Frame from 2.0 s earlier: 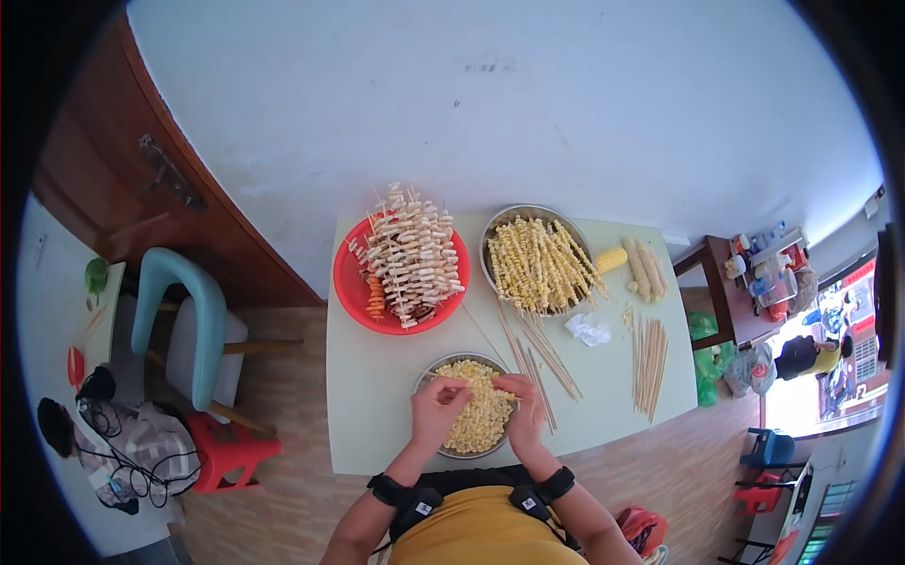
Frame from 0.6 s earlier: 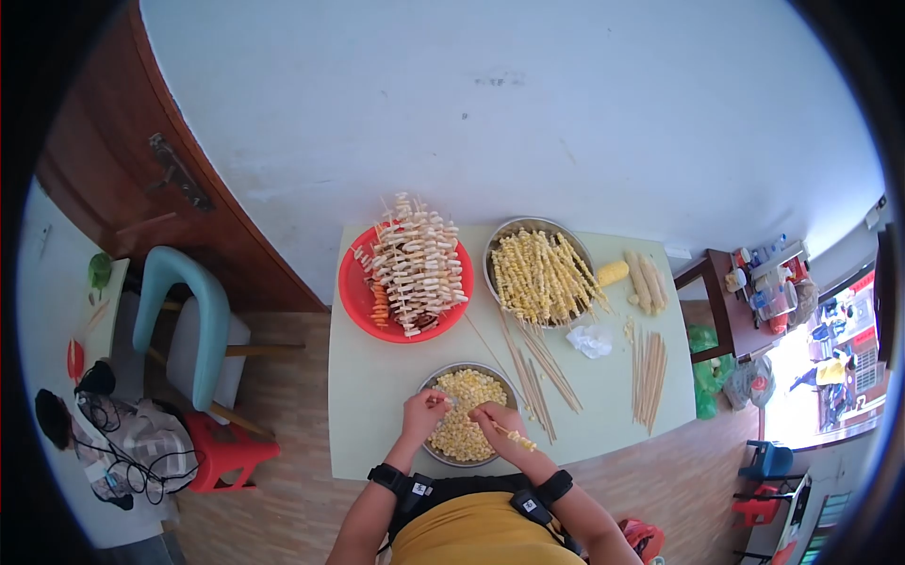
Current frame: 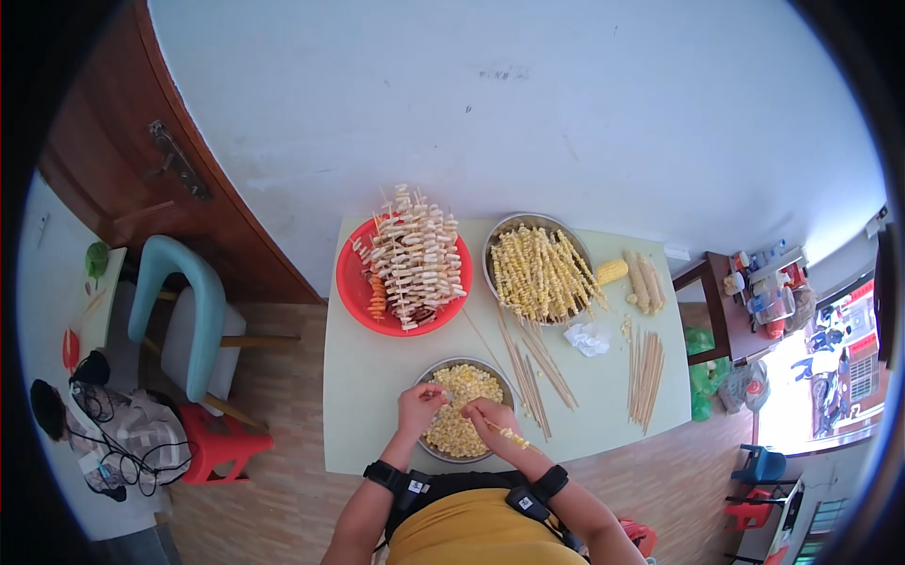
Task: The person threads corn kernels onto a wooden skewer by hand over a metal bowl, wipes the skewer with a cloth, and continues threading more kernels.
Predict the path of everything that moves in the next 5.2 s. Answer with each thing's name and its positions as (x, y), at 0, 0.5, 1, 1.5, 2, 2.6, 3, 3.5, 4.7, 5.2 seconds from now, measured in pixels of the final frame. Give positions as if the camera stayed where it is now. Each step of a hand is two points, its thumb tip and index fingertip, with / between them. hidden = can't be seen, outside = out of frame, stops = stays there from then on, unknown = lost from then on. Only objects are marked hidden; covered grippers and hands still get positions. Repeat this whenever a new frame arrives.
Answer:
wooden skewer with corn kernels: (503, 431) (501, 430) (505, 415) (494, 411) (525, 414) (539, 417) (542, 421) stops
left hand: (442, 398)/(442, 390) (450, 401)/(451, 394) (429, 389)/(428, 383) (466, 402)/(475, 398) (453, 419)/(451, 408) (448, 412)/(449, 411) (452, 424)/(453, 416) (438, 421)/(442, 412) (447, 426)/(446, 423) (455, 424)/(450, 419)
right hand: (469, 411)/(470, 413) (469, 408)/(468, 409) (514, 400)/(493, 407) (494, 395)/(489, 392) (493, 408)/(500, 424) (498, 407)/(491, 417) stops

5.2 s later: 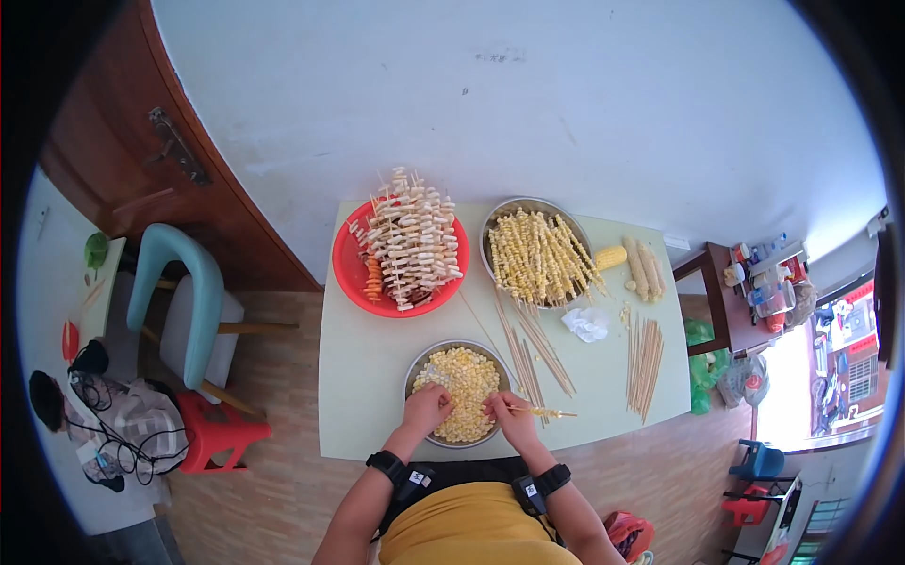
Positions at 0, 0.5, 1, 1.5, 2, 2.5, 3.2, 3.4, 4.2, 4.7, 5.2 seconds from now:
wooden skewer with corn kernels: (537, 411) (527, 415) (508, 420) (494, 389) (487, 387) (531, 371) (505, 394) (529, 396) (521, 400) (500, 409) (503, 394)
left hand: (450, 408)/(446, 402) (442, 393)/(441, 386) (443, 388)/(441, 382) (412, 370)/(411, 364) (468, 391)/(469, 383) (430, 379)/(432, 375) (447, 416)/(445, 410) (446, 400)/(446, 397) (445, 395)/(445, 392) (452, 397)/(454, 392) (426, 378)/(425, 373)
right hand: (494, 397)/(486, 405) (477, 396)/(472, 402) (465, 396)/(468, 399) (506, 378)/(488, 376) (508, 372)/(485, 380) (519, 372)/(505, 383) (474, 401)/(477, 403) (483, 392)/(479, 396) (475, 395)/(472, 400) (465, 400)/(465, 402) (520, 382)/(495, 388)

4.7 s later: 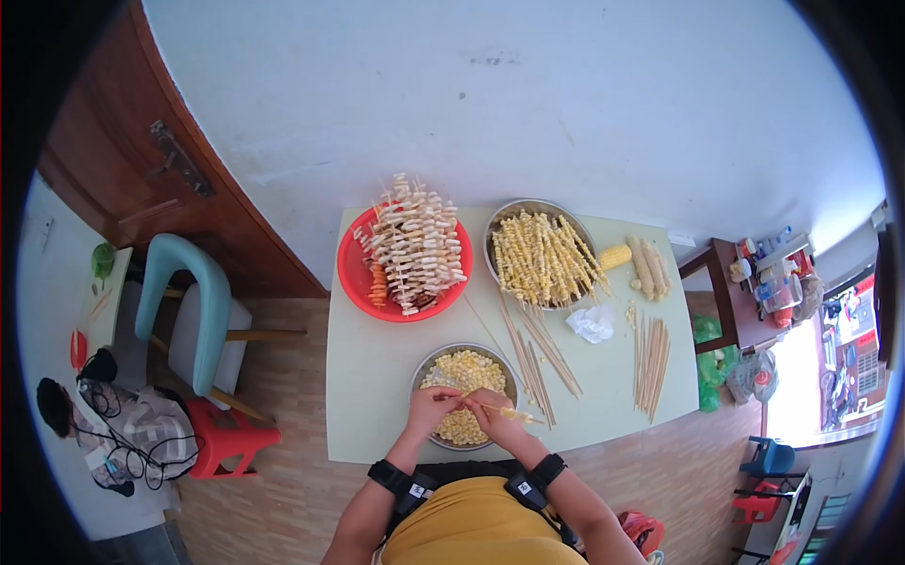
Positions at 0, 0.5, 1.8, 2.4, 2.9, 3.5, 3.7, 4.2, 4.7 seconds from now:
wooden skewer with corn kernels: (505, 411) (508, 396) (492, 406) (509, 411) (493, 424) (503, 402) (506, 402) (506, 393) (486, 402)
left hand: (458, 400)/(460, 395) (432, 381)/(430, 377) (444, 408)/(445, 404) (441, 401)/(439, 393) (440, 399)/(440, 392) (435, 388)/(436, 382) (450, 392)/(451, 385) (451, 390)/(457, 387) (442, 407)/(444, 404)
right hand: (470, 403)/(470, 405) (524, 384)/(500, 390) (461, 412)/(466, 411) (468, 403)/(470, 403) (460, 408)/(463, 408) (503, 391)/(492, 396) (516, 386)/(494, 395) (479, 393)/(479, 392) (467, 402)/(471, 402)

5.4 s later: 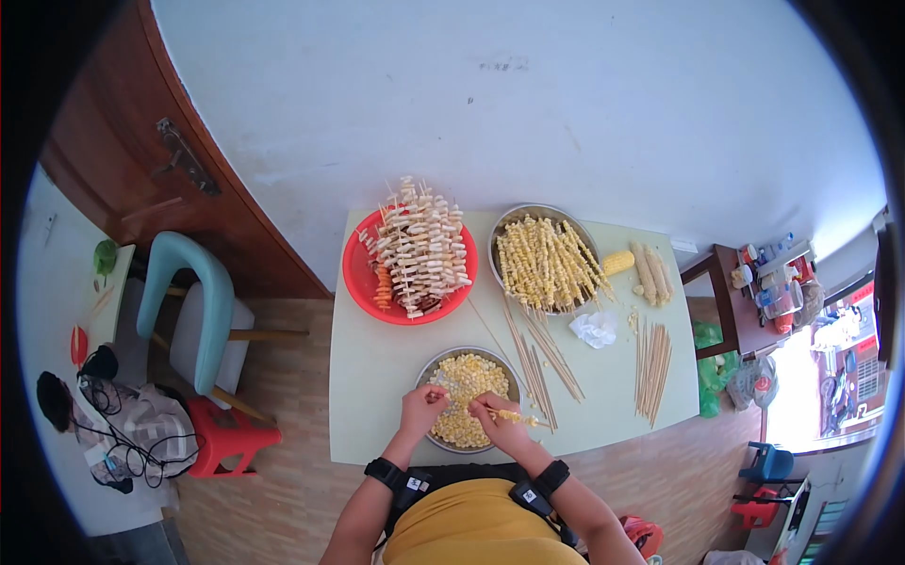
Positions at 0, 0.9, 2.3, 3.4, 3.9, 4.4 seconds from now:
wooden skewer with corn kernels: (513, 415) (501, 416) (535, 398) (535, 413) (523, 417) (518, 418)
right hand: (476, 407)/(477, 409) (469, 408)/(471, 409) (512, 384)/(506, 396) (493, 397)/(490, 400) (480, 398)/(477, 401) (477, 398)/(478, 400)

